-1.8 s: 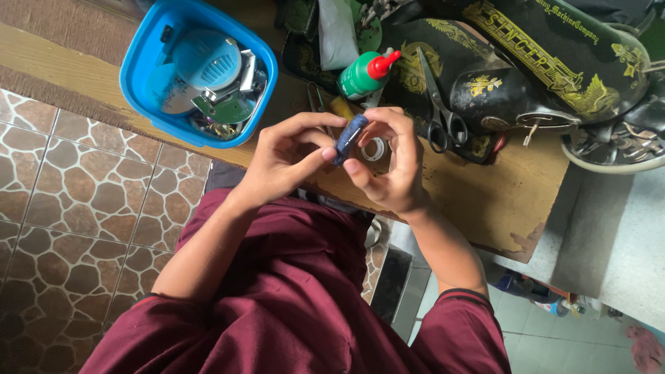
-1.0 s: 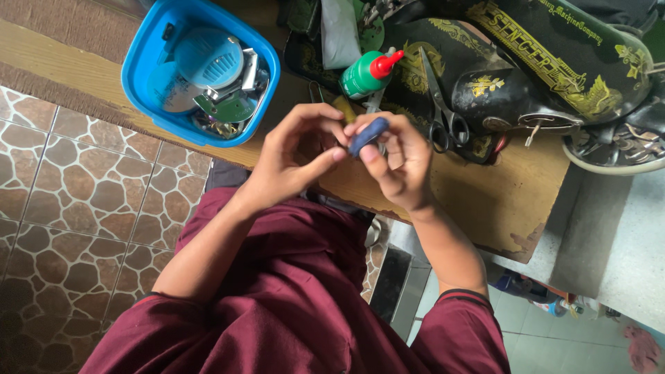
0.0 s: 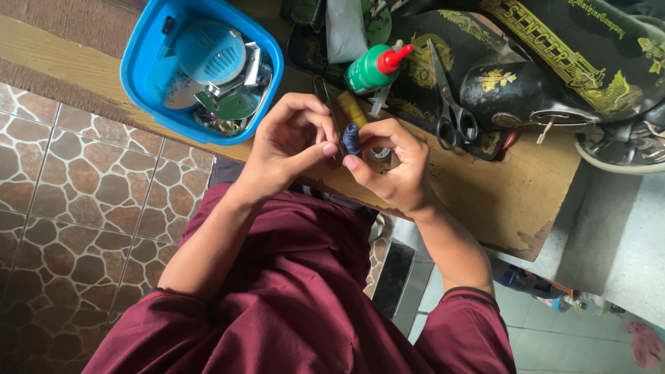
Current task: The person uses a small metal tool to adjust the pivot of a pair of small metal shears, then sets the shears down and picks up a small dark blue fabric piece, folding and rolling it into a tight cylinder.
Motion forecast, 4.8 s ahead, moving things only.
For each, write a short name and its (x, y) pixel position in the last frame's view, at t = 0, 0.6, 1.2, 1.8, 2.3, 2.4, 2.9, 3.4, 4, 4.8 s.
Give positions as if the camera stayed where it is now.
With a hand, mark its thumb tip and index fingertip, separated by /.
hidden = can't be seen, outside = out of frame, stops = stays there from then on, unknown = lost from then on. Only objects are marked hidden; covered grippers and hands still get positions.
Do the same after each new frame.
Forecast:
dark blue thread spool: (351, 140) (348, 141) (351, 140) (355, 138) (359, 136) (360, 137) (363, 142) (356, 148) (354, 145) (365, 145)
left hand: (332, 149)/(324, 108) (331, 150)/(322, 111) (334, 149)/(321, 110) (346, 169)/(337, 119) (352, 175)/(346, 126) (351, 173)/(345, 125) (327, 151)/(321, 108) (332, 151)/(337, 140) (345, 158)/(339, 135) (345, 161)/(344, 155)
right hand: (349, 158)/(357, 136) (344, 159)/(352, 136) (346, 160)/(353, 134) (358, 153)/(353, 133) (363, 147)/(358, 128) (362, 150)/(358, 131) (366, 160)/(362, 129) (363, 164)/(356, 131) (364, 157)/(370, 123) (371, 148)/(368, 130)

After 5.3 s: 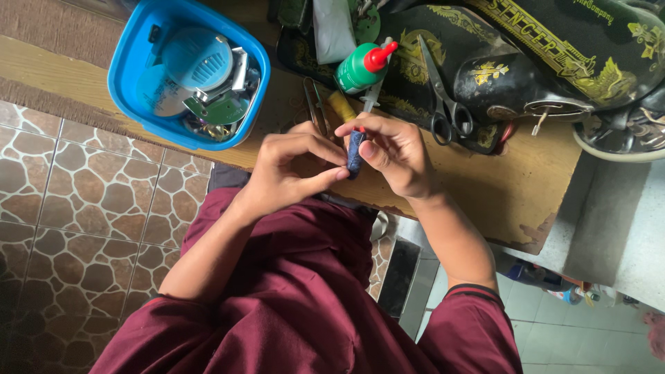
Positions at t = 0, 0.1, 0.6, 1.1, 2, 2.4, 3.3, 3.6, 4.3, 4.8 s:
dark blue thread spool: (354, 153) (354, 154) (351, 154) (351, 154) (349, 151) (348, 145) (342, 149) (340, 141) (343, 149) (340, 147)
left hand: (344, 175)/(339, 162) (344, 177)/(338, 162) (347, 177)/(337, 162) (347, 178)/(335, 156) (347, 183)/(338, 139) (340, 165)/(334, 123) (336, 160)/(325, 144) (329, 152)/(317, 133) (341, 164)/(333, 139) (338, 156)/(330, 137)
right hand: (363, 148)/(340, 133) (363, 148)/(339, 135) (357, 156)/(336, 139) (356, 153)/(340, 128) (361, 146)/(364, 119) (365, 142)/(376, 121) (359, 165)/(355, 133) (356, 155)/(352, 128) (354, 153)/(362, 135) (349, 152)/(359, 135)

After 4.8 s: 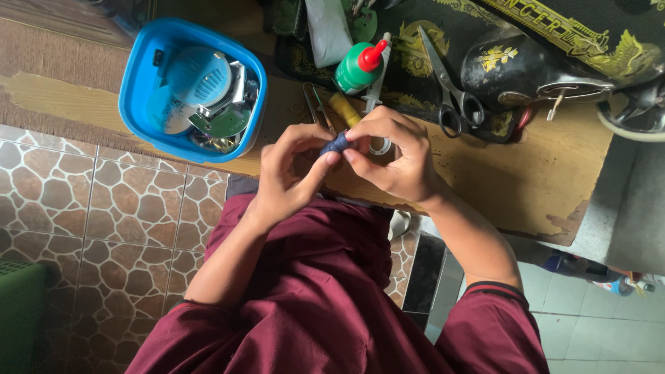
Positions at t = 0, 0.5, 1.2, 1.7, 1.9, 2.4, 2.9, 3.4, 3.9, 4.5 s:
dark blue thread spool: (336, 145) (338, 144) (340, 153) (336, 143) (339, 143) (341, 145) (340, 150) (339, 149) (336, 158) (333, 163)
left hand: (336, 155)/(326, 136) (335, 154)/(332, 133) (343, 165)/(349, 145) (338, 153)/(347, 133) (336, 153)/(346, 135) (337, 156)/(346, 140) (334, 158)/(344, 146) (331, 158)/(343, 145) (330, 166)/(343, 152) (332, 170)/(342, 155)
right hand: (345, 150)/(352, 133) (345, 152)/(354, 136) (351, 161)/(369, 143) (384, 145)/(377, 124) (360, 148)/(363, 132) (351, 151)/(357, 133) (346, 159)/(355, 139) (344, 160)/(357, 138) (340, 167)/(349, 149) (342, 169)/(354, 151)

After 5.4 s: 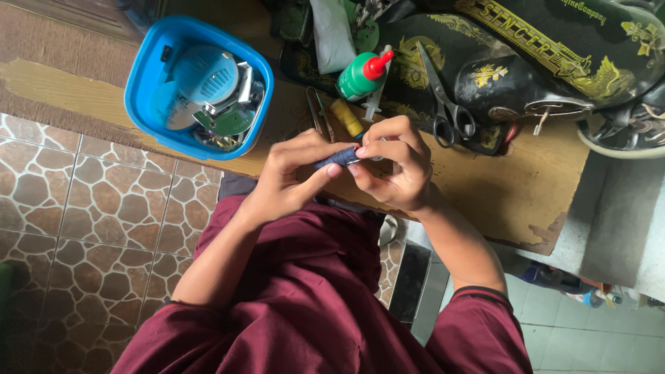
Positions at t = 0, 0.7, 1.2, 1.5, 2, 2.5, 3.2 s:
dark blue thread spool: (339, 158) (342, 154) (342, 148) (344, 161) (339, 149) (349, 148) (352, 151)
left hand: (339, 170)/(349, 146) (337, 175)/(350, 141) (335, 161)/(339, 133) (331, 163)/(335, 147) (325, 154)/(332, 140) (329, 149)/(339, 137) (332, 156)/(339, 146)
right hand: (348, 164)/(363, 148) (358, 150)/(370, 134) (353, 167)/(365, 135) (358, 181)/(370, 165) (365, 157)/(350, 137) (382, 153)/(361, 138) (381, 152)/(367, 140)

